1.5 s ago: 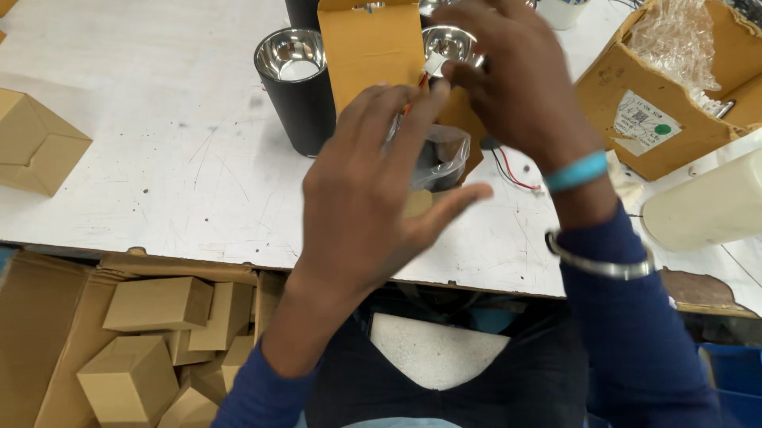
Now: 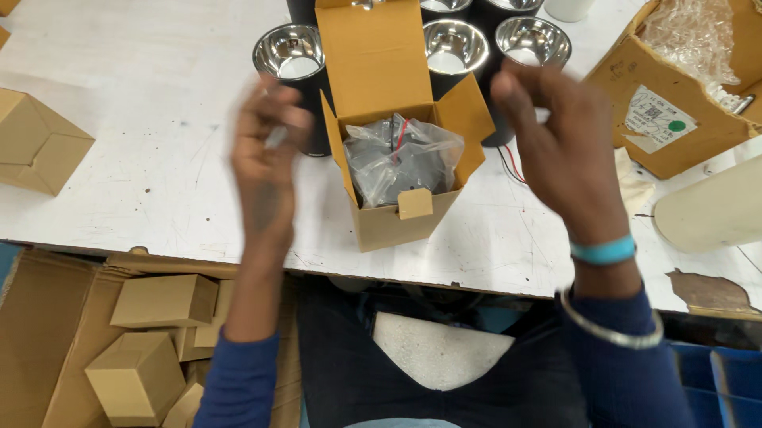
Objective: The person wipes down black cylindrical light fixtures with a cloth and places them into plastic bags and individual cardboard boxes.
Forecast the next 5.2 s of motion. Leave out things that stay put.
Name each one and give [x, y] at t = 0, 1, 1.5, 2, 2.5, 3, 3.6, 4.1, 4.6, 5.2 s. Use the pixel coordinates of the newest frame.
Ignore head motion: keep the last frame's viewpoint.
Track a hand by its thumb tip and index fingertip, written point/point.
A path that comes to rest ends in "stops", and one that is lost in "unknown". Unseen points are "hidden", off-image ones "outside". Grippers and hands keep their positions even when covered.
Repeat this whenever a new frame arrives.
small brown cardboard box: [402, 178] [395, 170] [394, 165] [392, 162] [391, 164] [387, 162] [262, 186] outside outside [16, 169]
small brown cardboard box: [39, 140] [39, 140] [39, 140] [39, 140] [39, 140] [39, 140] [39, 140] [39, 140] [39, 140] [40, 92]
left hand: [299, 111]/[270, 70] [395, 209]/[406, 182] [392, 210]/[404, 189] [389, 194]/[402, 191] [425, 248]/[405, 200] [413, 206]/[401, 203] [179, 158]/[165, 146] outside outside [109, 133]/[56, 90]
right hand: [493, 89]/[497, 69] [443, 189]/[453, 156] [405, 245]/[416, 217] [402, 222]/[413, 193] [413, 212]/[423, 198] [416, 189]/[422, 177] [430, 225]/[430, 201] [434, 232]/[434, 223] [430, 229]/[432, 221] [430, 223]/[431, 217]

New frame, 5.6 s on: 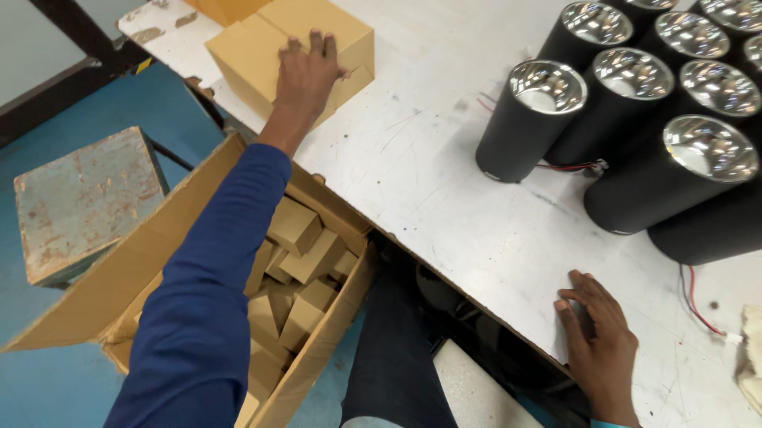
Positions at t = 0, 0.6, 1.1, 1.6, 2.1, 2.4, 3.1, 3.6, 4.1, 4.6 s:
small brown cardboard box: [260, 71] [291, 93] stops
small brown cardboard box: [294, 226] [294, 226] [277, 218] [553, 276] [629, 247] [628, 263] [609, 271] [636, 298] [614, 309] [641, 284]
small brown cardboard box: [327, 38] [348, 57] stops
clear plastic bag: hidden hidden hidden hidden hidden hidden hidden [672, 341] [635, 325] [615, 323]
left hand: [346, 68]/[326, 30] [281, 223]/[283, 240] [283, 251]/[290, 242] [488, 352]/[464, 229] [550, 282]/[576, 172] [640, 270]/[624, 215] [620, 274]/[607, 206] [698, 157]/[719, 168] [558, 188]/[532, 211] [640, 286]/[636, 153]
right hand: [559, 302]/[563, 296] [570, 294]/[579, 292] [576, 300]/[594, 302] [756, 360]/[734, 280] [653, 314]/[691, 279] [630, 287]/[659, 262] [638, 299]/[655, 278] [606, 346]/[682, 299] [718, 367]/[713, 315] [655, 300]/[678, 309]

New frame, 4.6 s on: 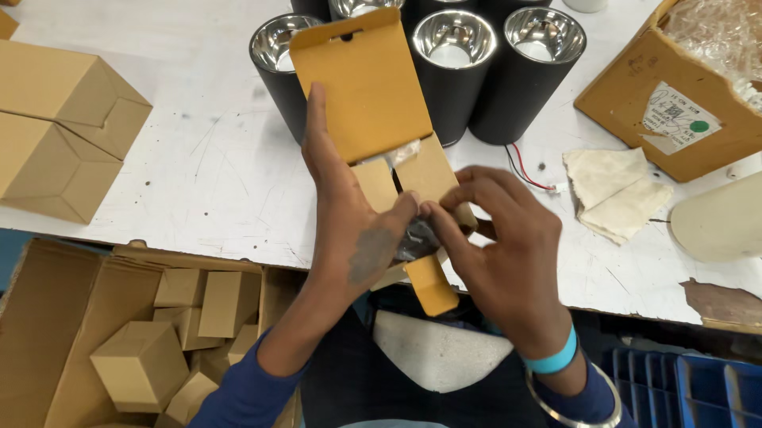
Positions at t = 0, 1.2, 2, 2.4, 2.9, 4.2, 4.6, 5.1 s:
small brown cardboard box: [399, 196] [294, 191] [267, 179] [267, 179] [267, 179] [267, 179] [267, 179] [328, 167]
black cylindrical light fixture: [451, 71] [451, 71] [492, 166] [492, 226] [492, 226] [492, 226] [492, 226] [528, 224]
clear plastic bag: [417, 238] [355, 123] [513, 316] [495, 362] [486, 351] [495, 201] [481, 179] [518, 212]
left hand: [427, 191]/[319, 78] [338, 252]/[197, 138] [380, 304]/[374, 291] [506, 343]/[483, 291] [444, 246]/[435, 252] [461, 195]/[451, 171] [131, 178]/[96, 161] [271, 179]/[241, 104]
right hand: [432, 199]/[455, 195] [446, 138]/[444, 94] [494, 208]/[513, 198] [507, 348]/[500, 296] [552, 266]/[553, 265] [566, 186]/[588, 193] [473, 242]/[559, 86] [553, 227]/[599, 138]

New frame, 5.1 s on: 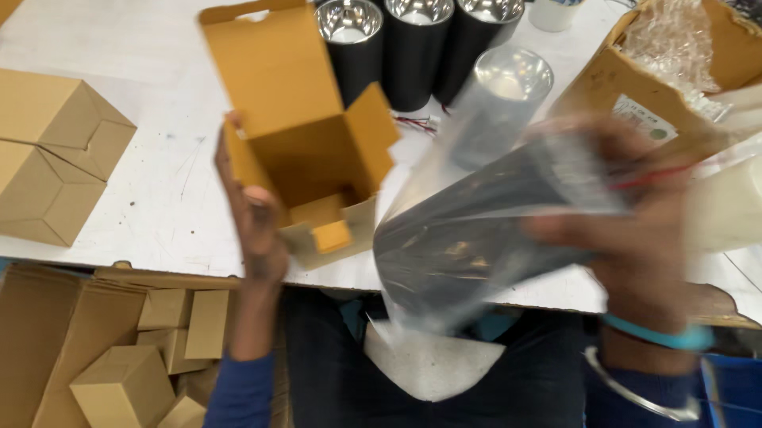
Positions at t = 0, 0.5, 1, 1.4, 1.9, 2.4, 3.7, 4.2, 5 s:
small brown cardboard box: [312, 178] [388, 191] [400, 200] [399, 202] [435, 200] [435, 200] [426, 194] [437, 183] [429, 187]
black cylindrical light fixture: [500, 226] [490, 155] [411, 165] [411, 156] [445, 195] [445, 195] [437, 215] hidden hidden
clear plastic bag: [488, 214] [449, 122] [373, 128] [382, 120] [437, 186] [447, 182] [436, 212] hidden hidden
left hand: [260, 192]/[232, 125] [357, 209]/[351, 150] [357, 203]/[348, 133] [364, 196]/[346, 125] [433, 177]/[390, 125] [395, 168]/[395, 157] [408, 173]/[395, 130] [432, 232]/[437, 203] [434, 298]/[428, 228]
right hand: [522, 227]/[556, 144] [454, 192]/[514, 82] [386, 168]/[406, 102] [384, 130]/[431, 88] [433, 131]/[452, 92] [453, 135]/[454, 102] [461, 203]/[446, 174] [507, 205]/[513, 162] [442, 277]/[446, 253]

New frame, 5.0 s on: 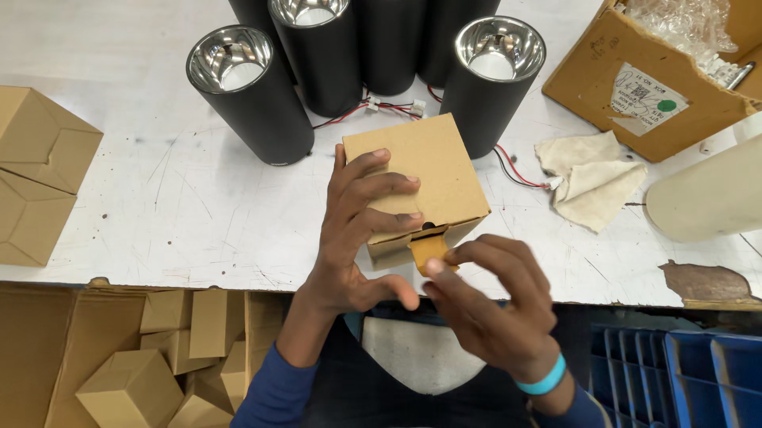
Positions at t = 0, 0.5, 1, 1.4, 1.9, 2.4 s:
small brown cardboard box: [414, 185] [411, 185] [410, 179] [194, 245] outside outside
left hand: [424, 309]/[416, 230] [440, 289]/[414, 224] [433, 230]/[406, 190] [90, 244]/[74, 235] outside outside
right hand: [433, 281]/[436, 259] [425, 250]/[417, 215] [472, 213]/[480, 162] [451, 224]/[453, 208] stops

